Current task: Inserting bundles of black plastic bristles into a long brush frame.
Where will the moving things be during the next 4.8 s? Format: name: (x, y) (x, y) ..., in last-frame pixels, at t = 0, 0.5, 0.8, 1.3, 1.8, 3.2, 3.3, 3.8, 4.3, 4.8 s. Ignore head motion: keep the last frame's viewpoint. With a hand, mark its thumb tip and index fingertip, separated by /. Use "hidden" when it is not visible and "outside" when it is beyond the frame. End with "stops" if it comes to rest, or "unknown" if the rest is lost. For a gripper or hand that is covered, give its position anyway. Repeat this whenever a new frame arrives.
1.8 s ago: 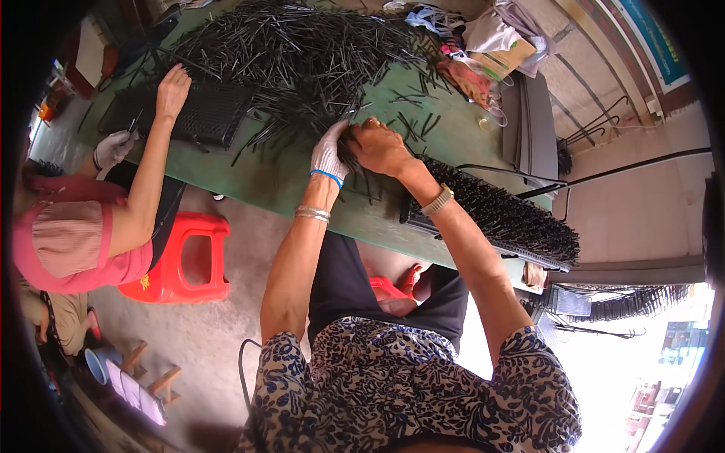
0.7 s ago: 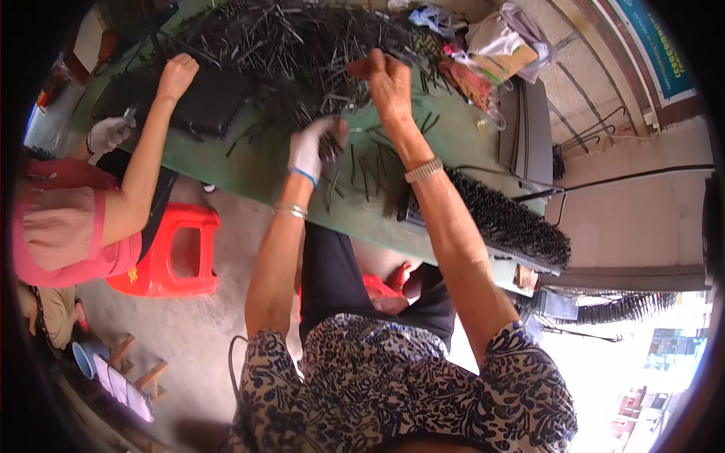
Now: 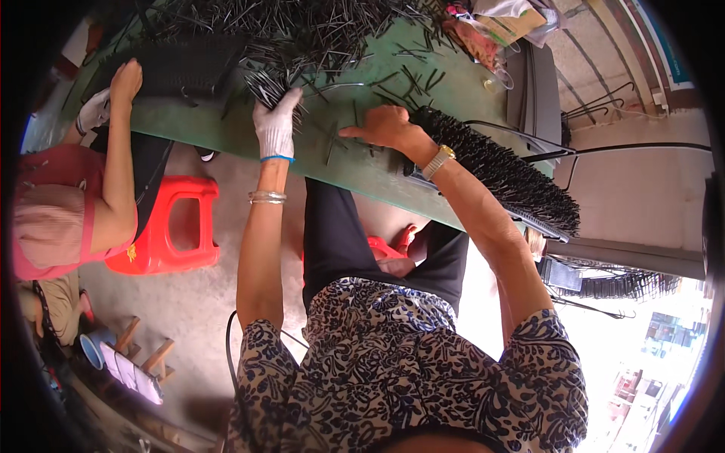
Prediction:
bundle of black plastic bristles: (275, 95) (284, 113) (305, 131) (320, 138) (325, 139) (327, 112) (327, 108) (343, 112) (337, 125) (346, 150)
left hand: (298, 90)/(288, 83) (293, 100)/(293, 101) (314, 113)/(318, 112) (325, 119)/(332, 121) (330, 119)/(333, 122) (348, 115)/(332, 101) (348, 114)/(336, 102) (365, 120)/(355, 112) (356, 133)/(336, 116) (351, 130)/(353, 137)
right hand: (337, 137)/(378, 135) (348, 135)/(352, 120) (341, 119)/(350, 111) (335, 126)/(356, 102) (344, 123)/(356, 108) (334, 84)/(332, 88) (343, 86)/(339, 87) (378, 85)/(374, 89) (491, 120)/(495, 117) (466, 146)/(470, 144)

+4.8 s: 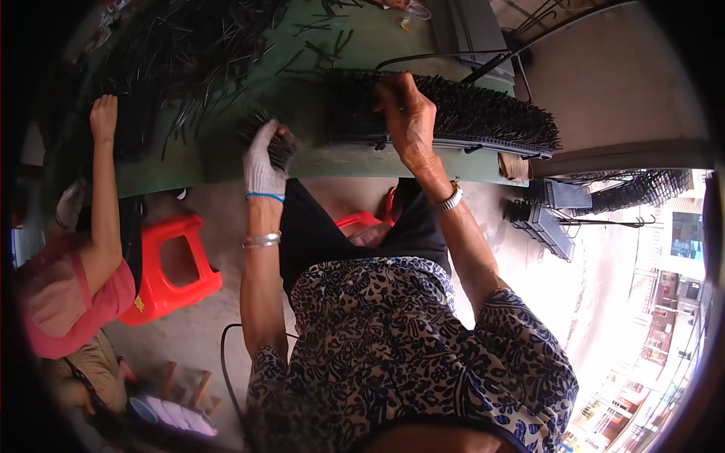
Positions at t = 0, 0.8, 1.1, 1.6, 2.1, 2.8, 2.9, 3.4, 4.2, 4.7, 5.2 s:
bundle of black plastic bristles: (272, 142) (341, 183) (347, 180) (340, 178) (341, 178) (345, 178) (346, 181) (343, 183) (344, 184) (352, 185) (342, 185)
small tuft of black bristles: hidden hidden hidden hidden hidden hidden hidden hidden hidden (370, 166) (382, 157)
left hand: (270, 122)/(274, 127) (351, 171)/(356, 168) (360, 173)/(362, 168) (361, 174)/(360, 167) (359, 173)/(361, 165) (366, 171)/(369, 165) (364, 173)/(368, 167) (353, 171)/(359, 167) (359, 175)/(362, 173) (371, 180)/(373, 177) (362, 176)/(364, 171)
right hand: (381, 89)/(384, 87) (366, 100)/(369, 92) (356, 99)/(356, 91) (354, 154)/(358, 145) (367, 153)/(364, 158) (373, 157)/(372, 157) (377, 157)/(375, 157) (393, 98)/(394, 95) (377, 109)/(378, 92) (375, 161)/(373, 155) (404, 132)/(401, 132)

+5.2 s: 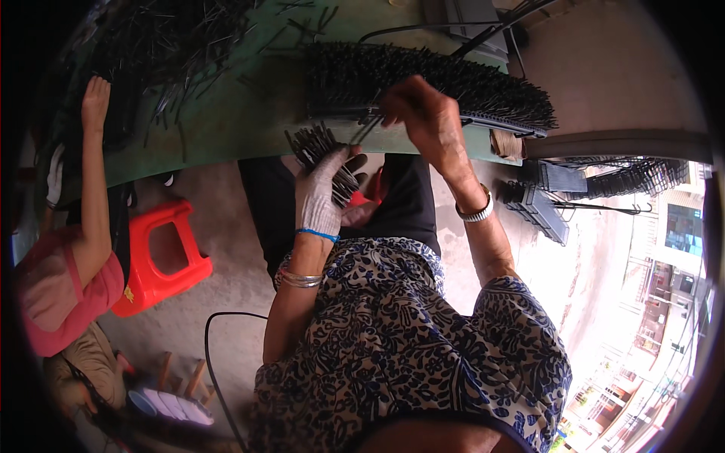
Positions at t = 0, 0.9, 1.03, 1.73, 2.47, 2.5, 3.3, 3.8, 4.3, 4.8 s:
right hand: (389, 103)/(386, 103) (374, 76)/(375, 68) (374, 78)/(375, 69) (362, 131)/(360, 131) (362, 64)/(364, 62) (362, 66)/(364, 63) (352, 82)/(353, 71) (353, 127)/(349, 127) (353, 122)/(356, 125) (362, 116)/(358, 120)

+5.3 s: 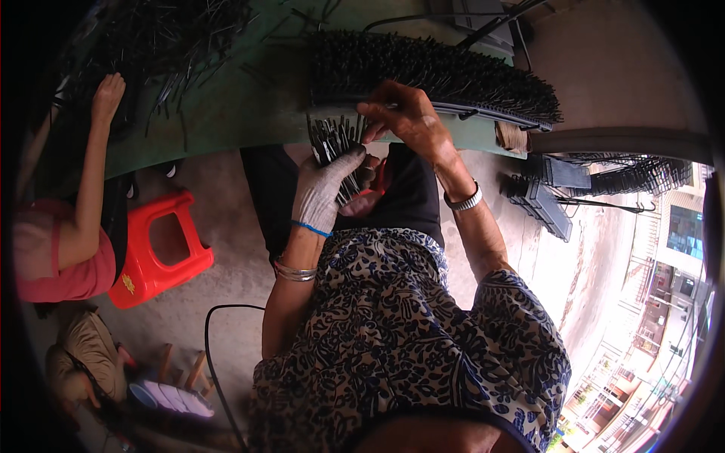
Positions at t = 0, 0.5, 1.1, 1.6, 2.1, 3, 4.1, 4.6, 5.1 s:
left hand: (359, 151)/(361, 144) (347, 143)/(351, 139) (342, 141)/(348, 136) (344, 139)/(349, 136) (346, 140)/(351, 139) (351, 146)/(357, 144) stops
right hand: (364, 108)/(367, 110) (387, 91)/(382, 89) (387, 60)/(390, 57) (371, 71)/(368, 63) (374, 70)/(376, 60) (396, 62)/(402, 59) (406, 88)/(409, 87) (401, 66)/(405, 62) (390, 72)/(391, 67)

